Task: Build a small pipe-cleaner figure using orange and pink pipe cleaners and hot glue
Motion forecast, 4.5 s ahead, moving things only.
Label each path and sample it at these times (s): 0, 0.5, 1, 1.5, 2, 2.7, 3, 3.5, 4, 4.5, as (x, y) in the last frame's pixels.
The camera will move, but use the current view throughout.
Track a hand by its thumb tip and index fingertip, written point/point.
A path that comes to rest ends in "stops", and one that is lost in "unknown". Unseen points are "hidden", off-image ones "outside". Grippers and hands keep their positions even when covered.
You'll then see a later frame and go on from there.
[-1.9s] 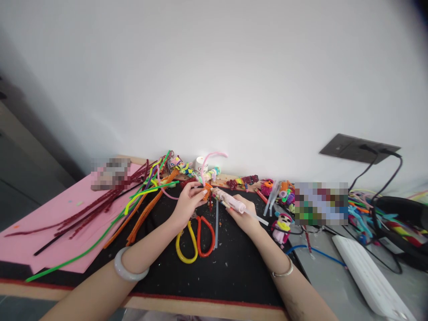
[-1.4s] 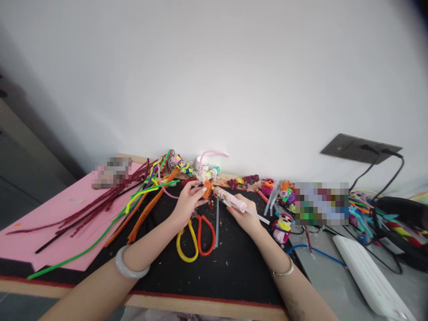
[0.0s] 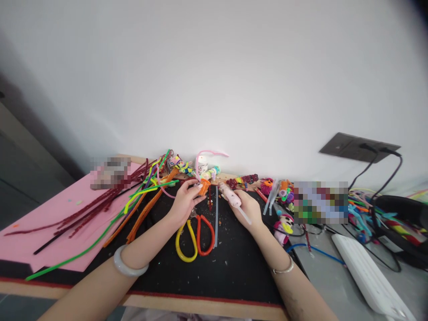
orange pipe-cleaner figure with pink stem: (203, 187) (208, 190) (219, 204) (214, 195) (214, 198) stops
left hand: (202, 186)/(199, 182) (210, 193)/(207, 185) (218, 210)/(228, 201) (216, 198)/(212, 190) (210, 196)/(208, 190) (211, 197)/(214, 190) (213, 198)/(216, 192) (212, 198)/(213, 195) stops
right hand: (231, 202)/(231, 195) (235, 203)/(232, 189) (239, 194)/(232, 196) (233, 198)/(225, 197) (230, 198)/(225, 198) (230, 197)/(230, 201) (229, 197)/(231, 201) (230, 198)/(231, 201) (228, 200)/(228, 203) (227, 201)/(226, 204)

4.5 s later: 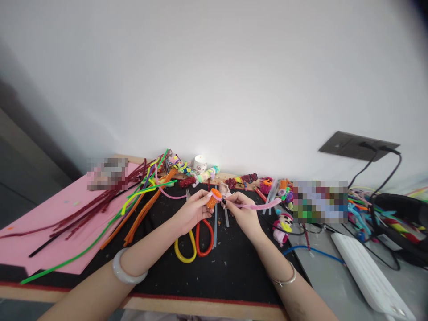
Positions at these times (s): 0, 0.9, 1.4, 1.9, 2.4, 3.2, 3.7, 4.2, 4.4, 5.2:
orange pipe-cleaner figure with pink stem: (213, 199) (213, 200) (207, 193) (203, 188) (203, 189) (206, 190) stops
pale pink hot glue gun: (225, 190) (225, 190) (225, 190) (228, 196) (228, 199) (235, 203) stops
left hand: (213, 195)/(212, 198) (213, 196)/(212, 200) (211, 195)/(207, 195) (203, 187)/(200, 189) (202, 186)/(201, 186) (204, 188)/(205, 188) stops
right hand: (226, 201)/(225, 204) (227, 200)/(225, 203) (225, 204)/(226, 210) (231, 204)/(226, 194) (238, 207)/(234, 192) (226, 206)/(228, 203) (223, 207)/(227, 206) (224, 206)/(229, 207) stops

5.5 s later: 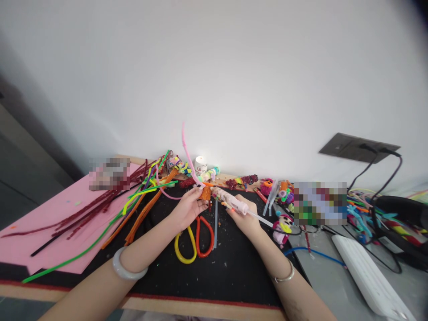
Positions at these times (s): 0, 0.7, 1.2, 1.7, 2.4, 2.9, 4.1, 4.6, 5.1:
orange pipe-cleaner figure with pink stem: (206, 192) (206, 191) (205, 190) (212, 195) (214, 200) (215, 201) (219, 205) (218, 203) (218, 201)
pale pink hot glue gun: (233, 202) (233, 202) (232, 196) (223, 191) stops
left hand: (204, 189)/(206, 188) (204, 189)/(204, 189) (202, 187)/(203, 188) (212, 195)/(210, 196) (212, 196)/(214, 198) (213, 197)/(212, 200) (219, 205)/(226, 205) (222, 209)/(226, 208) (219, 205)/(219, 197)
right hand: (226, 206)/(233, 209) (227, 204)/(233, 208) (230, 202)/(232, 196) (224, 211)/(229, 194) (231, 199)/(232, 209) stops

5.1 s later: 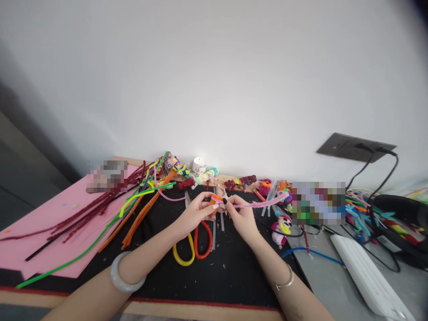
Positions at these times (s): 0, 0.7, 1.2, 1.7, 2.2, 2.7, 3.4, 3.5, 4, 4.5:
left hand: (217, 206)/(217, 198) (220, 209)/(222, 203) (219, 209)/(218, 201) (218, 207)/(216, 204) (216, 205)/(215, 206) (217, 206)/(219, 208) stops

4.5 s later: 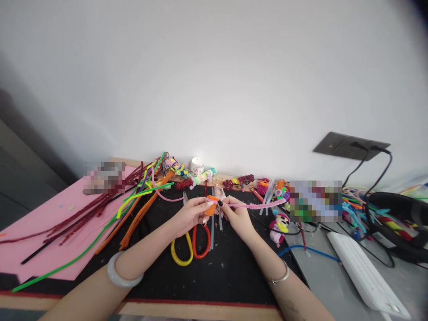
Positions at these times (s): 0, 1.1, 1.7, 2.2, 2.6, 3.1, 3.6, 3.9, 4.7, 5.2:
orange pipe-cleaner figure with pink stem: (211, 206) (218, 212) (218, 212) (218, 213) (217, 210) (212, 203) (209, 200) (210, 199) (213, 200) (214, 199)
left hand: (213, 203)/(216, 207) (219, 219)/(218, 216) (219, 219)/(218, 216) (220, 220)/(218, 218) (218, 216)/(216, 215) (215, 209)/(213, 208) (213, 205)/(211, 205) (213, 203)/(211, 205) (216, 205)/(215, 206) (215, 205)/(216, 196)

